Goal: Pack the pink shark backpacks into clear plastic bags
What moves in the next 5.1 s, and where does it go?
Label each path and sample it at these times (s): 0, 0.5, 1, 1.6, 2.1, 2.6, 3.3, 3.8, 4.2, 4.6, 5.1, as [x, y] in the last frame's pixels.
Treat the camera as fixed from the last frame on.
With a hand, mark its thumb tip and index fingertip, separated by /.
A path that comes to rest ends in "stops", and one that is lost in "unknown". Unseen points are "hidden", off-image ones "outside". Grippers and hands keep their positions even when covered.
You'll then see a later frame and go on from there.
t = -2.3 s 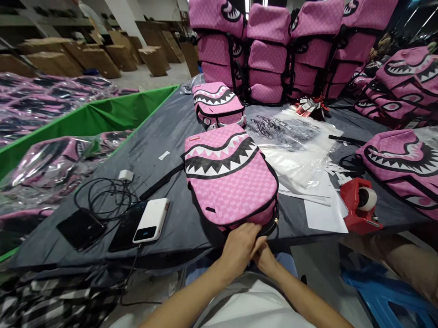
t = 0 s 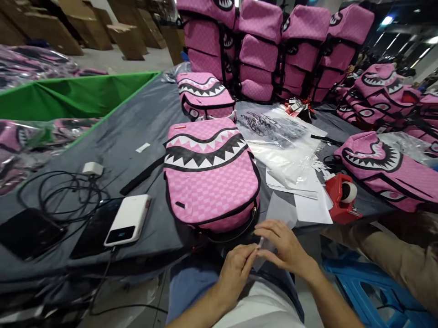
pink shark backpack: [211, 178] [211, 178] [211, 178] [211, 178] [211, 178] [211, 178] [212, 177] [209, 172] [205, 160] [204, 167] [206, 171]
white tissue paper sheet: [277, 221] [226, 243] [212, 252] [195, 246] [236, 253] [243, 232] [235, 241] [223, 241] [225, 204] [216, 218] [224, 222]
left hand: [257, 249]/[263, 250] [204, 236]/[207, 236] [202, 254]/[208, 260] [218, 251]/[224, 246] [224, 244]/[227, 246] [229, 241]/[235, 233] [225, 239]/[226, 237] [216, 236]/[217, 233] [203, 201]/[204, 208] [193, 219]/[201, 224] [205, 227]/[212, 227]
right hand: [257, 250]/[253, 234] [238, 231]/[243, 235] [225, 246]/[232, 248] [220, 227]/[220, 232] [255, 239]/[263, 241] [257, 201]/[264, 204] [251, 230]/[251, 232] [245, 233]/[252, 217] [245, 191]/[247, 194] [237, 207]/[241, 205] [246, 208]/[242, 214]

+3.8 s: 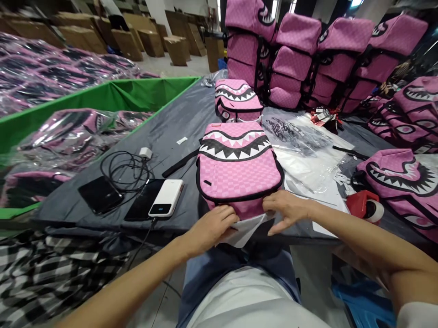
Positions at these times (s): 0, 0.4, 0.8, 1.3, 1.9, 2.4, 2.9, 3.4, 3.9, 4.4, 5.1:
pink shark backpack: [239, 169] [239, 157] [237, 163] [238, 167] [241, 169] [240, 169] [240, 169] [240, 171] [238, 169] [240, 170] [242, 168]
white tissue paper sheet: [245, 231] [254, 197] [245, 207] [250, 213] [253, 222] [254, 222] [254, 223] [251, 230] [261, 222] [266, 221] hidden
left hand: [237, 226]/[238, 224] [235, 192]/[234, 198] [224, 206]/[229, 211] [231, 215]/[236, 216] [241, 221]/[241, 213] [238, 224]/[245, 217] [239, 226]/[241, 230] [230, 239]/[235, 241] [257, 228]/[251, 236] [256, 231]/[249, 232] [264, 227]/[266, 225]
right hand: [263, 229]/[270, 215] [269, 190]/[270, 193] [260, 202]/[263, 202] [267, 206]/[263, 210] [268, 218]/[261, 211] [265, 212]/[263, 215] [262, 220]/[265, 214] [267, 224]/[265, 226] [267, 213]/[272, 219] [274, 213]/[271, 216] [259, 220]/[261, 221]

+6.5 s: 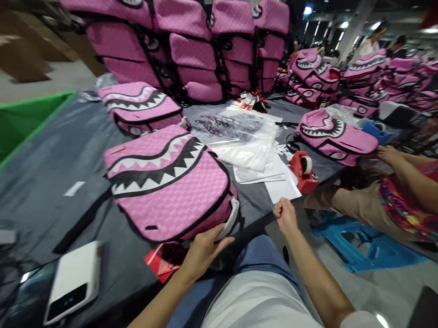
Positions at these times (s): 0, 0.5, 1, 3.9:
pink shark backpack: [171, 187] [173, 183] [172, 183] [151, 196]
white tissue paper sheet: [231, 217] [229, 215] [229, 215] [149, 268]
left hand: [232, 238]/[230, 228] [228, 234]/[229, 229] [222, 232]/[230, 224] unknown
right hand: [280, 194]/[282, 205] [227, 231]/[231, 237] [221, 229]/[224, 226] [277, 178]/[278, 182]

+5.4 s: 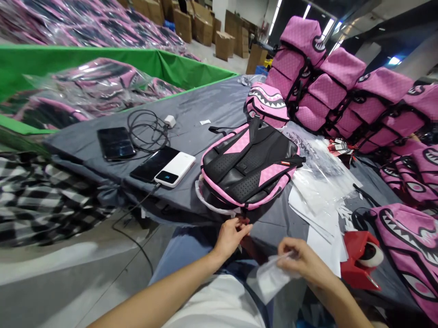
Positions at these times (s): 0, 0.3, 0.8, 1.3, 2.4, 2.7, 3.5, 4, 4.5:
white tissue paper sheet: [270, 278] [272, 251] [260, 237] [261, 240] [253, 243] [247, 240] [243, 225] [236, 222] [238, 223]
left hand: [254, 222]/[251, 223] [249, 229]/[246, 239] [236, 230]/[242, 227] [246, 218]/[244, 211] [241, 212]/[242, 209] [237, 213]/[237, 210] [238, 213]/[236, 212] [240, 213]/[238, 216] [241, 215]/[241, 213]
right hand: [278, 262]/[280, 259] [264, 225]/[265, 225] [244, 218]/[247, 216] [246, 216]/[247, 216] [254, 204]/[252, 209] [243, 207]/[241, 214] [241, 219]/[240, 211] [237, 220]/[236, 214] [243, 213]/[241, 217]

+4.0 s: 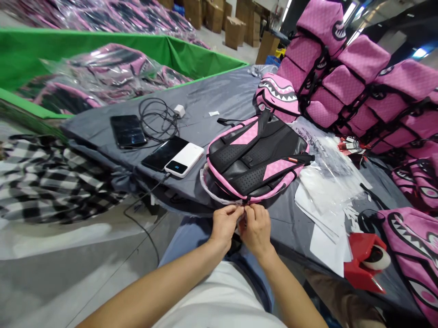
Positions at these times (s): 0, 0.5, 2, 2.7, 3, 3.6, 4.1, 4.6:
white tissue paper sheet: [242, 217] [244, 218] [246, 224] [252, 225] [251, 219] [248, 218] [248, 221] [246, 212]
left hand: [247, 208]/[244, 211] [248, 210]/[247, 208] [249, 213]/[242, 213] [255, 214]/[248, 214] [254, 215]/[249, 213] [250, 210]/[248, 212] [249, 210]/[245, 208] [232, 220]/[230, 212]
right hand: [243, 215]/[242, 209] [250, 208]/[248, 212] [381, 280]/[376, 290] [258, 216]/[258, 222] [254, 210]/[253, 215] [254, 211]/[251, 211] [251, 206]/[250, 220] [240, 212]/[240, 217]

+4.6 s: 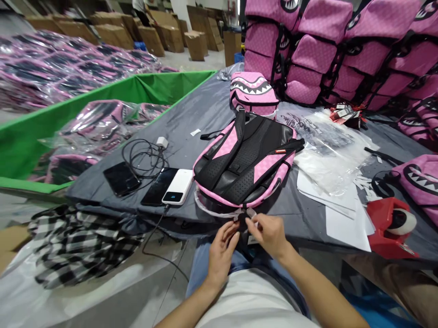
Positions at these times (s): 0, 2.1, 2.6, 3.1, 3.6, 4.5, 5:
pink shark backpack: [245, 162] [255, 184] [257, 179] [251, 175] [255, 158] [259, 185] [256, 177]
left hand: [237, 227]/[235, 219] [229, 121]/[222, 121] [215, 128]/[212, 130] unknown
right hand: [242, 218]/[246, 221] [279, 208]/[275, 210] [217, 129]/[216, 129] [221, 139]/[225, 139] [223, 130]/[219, 131] [297, 137]/[300, 143] [289, 157]/[289, 156]

